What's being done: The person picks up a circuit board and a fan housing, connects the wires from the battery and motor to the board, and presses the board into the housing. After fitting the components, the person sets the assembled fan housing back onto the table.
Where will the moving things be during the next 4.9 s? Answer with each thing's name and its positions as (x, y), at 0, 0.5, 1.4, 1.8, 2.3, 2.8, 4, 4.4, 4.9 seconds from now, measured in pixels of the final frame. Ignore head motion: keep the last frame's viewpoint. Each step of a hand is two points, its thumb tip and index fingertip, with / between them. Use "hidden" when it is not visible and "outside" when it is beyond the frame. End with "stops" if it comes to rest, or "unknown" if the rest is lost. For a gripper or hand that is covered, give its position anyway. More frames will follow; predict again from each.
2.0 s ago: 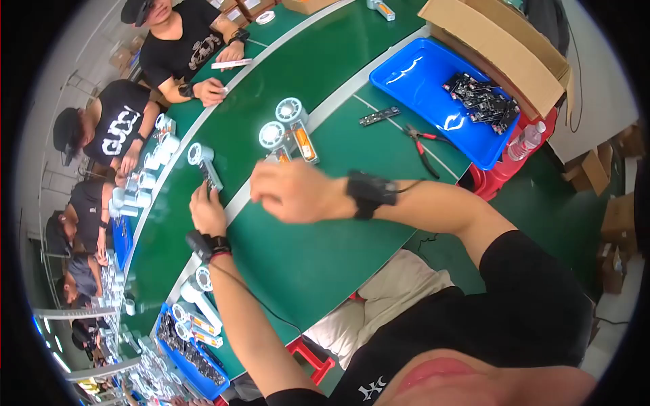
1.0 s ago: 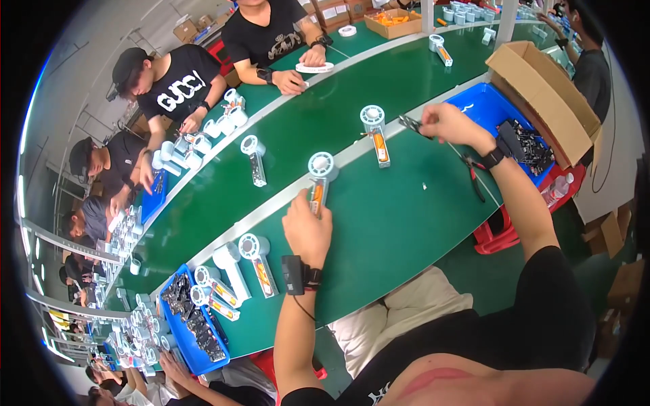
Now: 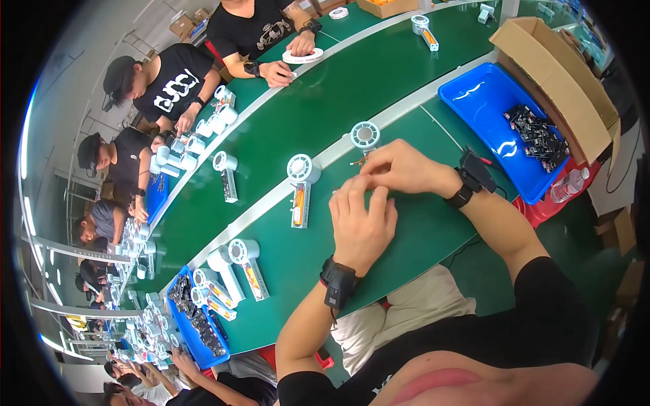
light blue fan housing with orange battery: (366, 145) (374, 171) stops
narrow black circuit board: (366, 146) (352, 186) (345, 174) (354, 173) (355, 171) (354, 176) (357, 174) (348, 178) (353, 182)
left hand: (384, 198)/(380, 186) (366, 185)/(355, 170) (360, 183)/(354, 163) (361, 179)/(360, 163) (373, 171)/(366, 163) (373, 171)/(368, 163) (378, 176)/(375, 168) (369, 173)/(360, 164) (377, 180)/(362, 167)
right hand: (366, 177)/(361, 171) (369, 159)/(367, 154) (367, 172)/(363, 164) (366, 175)/(366, 169) (392, 157)/(389, 153) (392, 156)/(388, 152) (398, 159)/(392, 154) (403, 143)/(400, 139) (409, 144)/(406, 140)

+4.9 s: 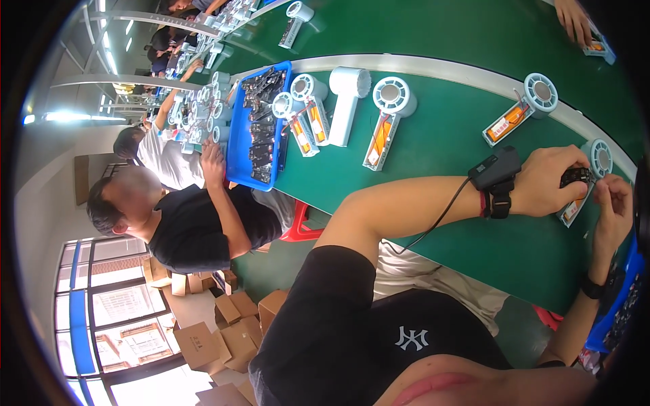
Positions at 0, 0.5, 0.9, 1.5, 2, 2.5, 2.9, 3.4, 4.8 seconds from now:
left hand: (580, 193)/(580, 165) (574, 184)/(582, 162) (570, 185)/(580, 165) (573, 187)/(583, 168) (568, 185)/(580, 165) (568, 186)/(582, 165) (568, 186)/(581, 168) (574, 192)/(582, 177) (566, 188)/(576, 172)
right hand: (602, 187)/(603, 181) (590, 175)/(591, 166) (587, 182)/(589, 173) (590, 183)/(592, 165) (581, 183)/(586, 157) (584, 183)/(593, 157) (582, 187)/(591, 164) (589, 187)/(595, 168) (582, 177)/(583, 167)

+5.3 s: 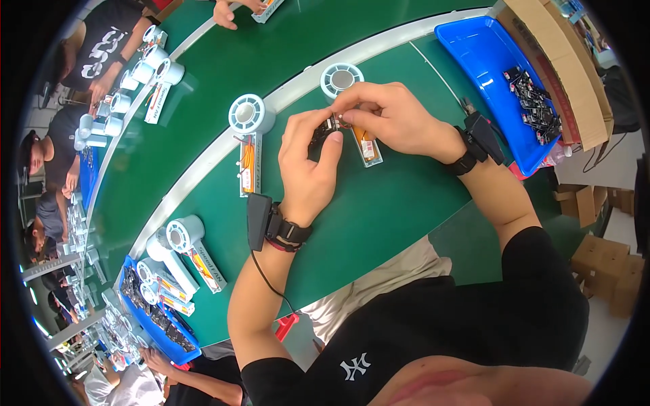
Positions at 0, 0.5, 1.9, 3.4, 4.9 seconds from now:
light blue fan housing with orange battery: (162, 89) (162, 89) (162, 89) hidden (206, 194)
narrow black circuit board: (328, 127) (326, 129) (341, 117) (345, 119) (320, 127)
left hand: (336, 137)/(331, 114) (338, 137)/(333, 113) (353, 135)/(355, 116) (296, 109)/(287, 95) (224, 226)/(207, 224)
right hand: (345, 118)/(336, 107) (346, 112)/(339, 109) (372, 110)/(365, 96) (361, 114)/(350, 98) (345, 118)/(336, 104)

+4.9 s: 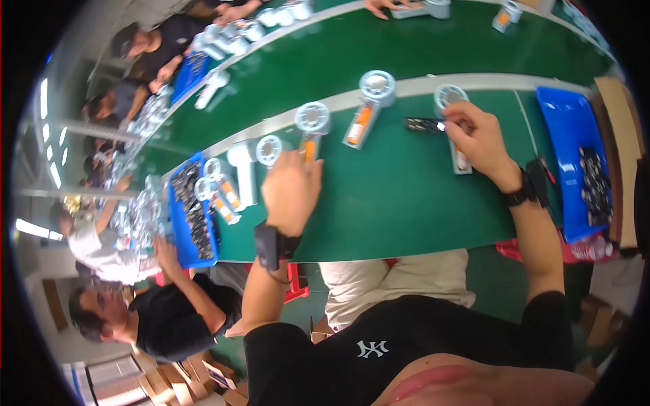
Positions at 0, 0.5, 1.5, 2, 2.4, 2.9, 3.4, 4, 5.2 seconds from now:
light blue fan housing with orange battery: (312, 132) (309, 145) stops
narrow black circuit board: (426, 125) (437, 124) (438, 143) (440, 140) (442, 135) (445, 133) (441, 133) (453, 145) (468, 143)
left hand: (313, 164)/(299, 155) (438, 138)/(440, 115) (446, 129)/(440, 132) (448, 132)/(440, 133) (449, 139)/(437, 137) (449, 137)/(438, 137) (445, 132)/(439, 132) (451, 135)/(448, 130) (476, 160)/(453, 148)
right hand: (447, 126)/(444, 114) (448, 125)/(445, 112) (455, 128)/(456, 124) (460, 136)/(458, 130) (457, 136)/(454, 126) (456, 131)/(460, 125) (459, 144)/(456, 129) (466, 130)/(465, 121) (465, 132)/(471, 131)

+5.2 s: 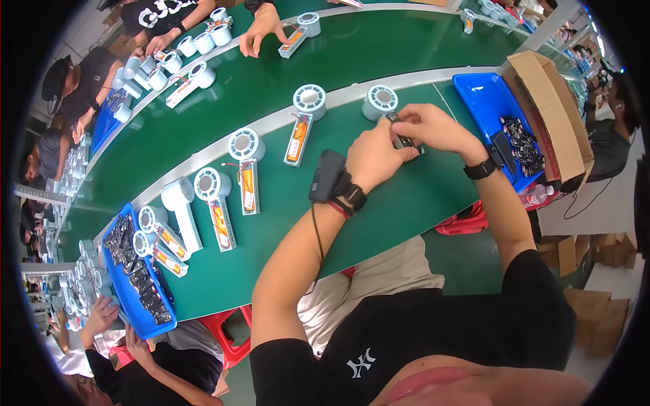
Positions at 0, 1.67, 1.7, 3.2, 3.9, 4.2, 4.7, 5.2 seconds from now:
light blue fan housing with orange battery: (392, 120) (324, 49) stops
light blue fan housing with orange battery: (300, 35) (398, 101) (401, 107) (414, 107) stops
narrow black circuit board: (403, 137) (330, 56) stops
narrow black circuit board: hidden hidden hidden (346, 114) (350, 118) (370, 114) (371, 112) (372, 120)
left hand: (414, 150)/(389, 145) (373, 126)/(365, 133) (374, 126)/(365, 132) (359, 115)/(355, 102) (367, 116)/(364, 113) (372, 114)/(371, 106) (372, 115)/(370, 107) (372, 120)/(370, 115)
right hand: (397, 128)/(402, 127) (371, 131)/(378, 119) (376, 143)/(382, 131) (383, 102)/(380, 87) (383, 112)/(382, 104) (382, 115)/(387, 111) (384, 113)/(389, 111) (383, 119)/(385, 114)

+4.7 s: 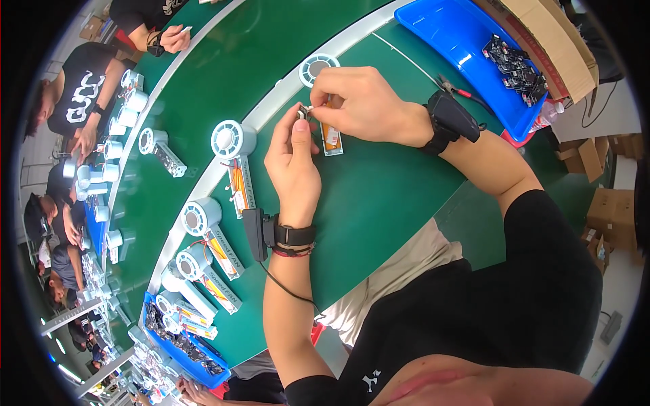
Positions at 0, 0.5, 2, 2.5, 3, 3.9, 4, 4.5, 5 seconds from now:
narrow black circuit board: (302, 115) (309, 120) (294, 116) (291, 125) (297, 128) (307, 127) (308, 125) (287, 130) (306, 134)
left hand: (302, 120)/(300, 105) (306, 124)/(306, 113) (294, 116)/(298, 104) (306, 120)/(293, 100) (312, 123)/(298, 100) (315, 127)/(306, 106) (315, 126)/(304, 105) (300, 123)/(283, 106) (312, 132)/(303, 110)
right hand: (316, 110)/(321, 103) (319, 117)/(318, 110) (307, 107)/(309, 102) (314, 97)/(312, 90) (317, 108)/(309, 103) (319, 115)/(309, 107) (317, 113)/(311, 104) (332, 114)/(323, 109) (326, 112)/(324, 108)

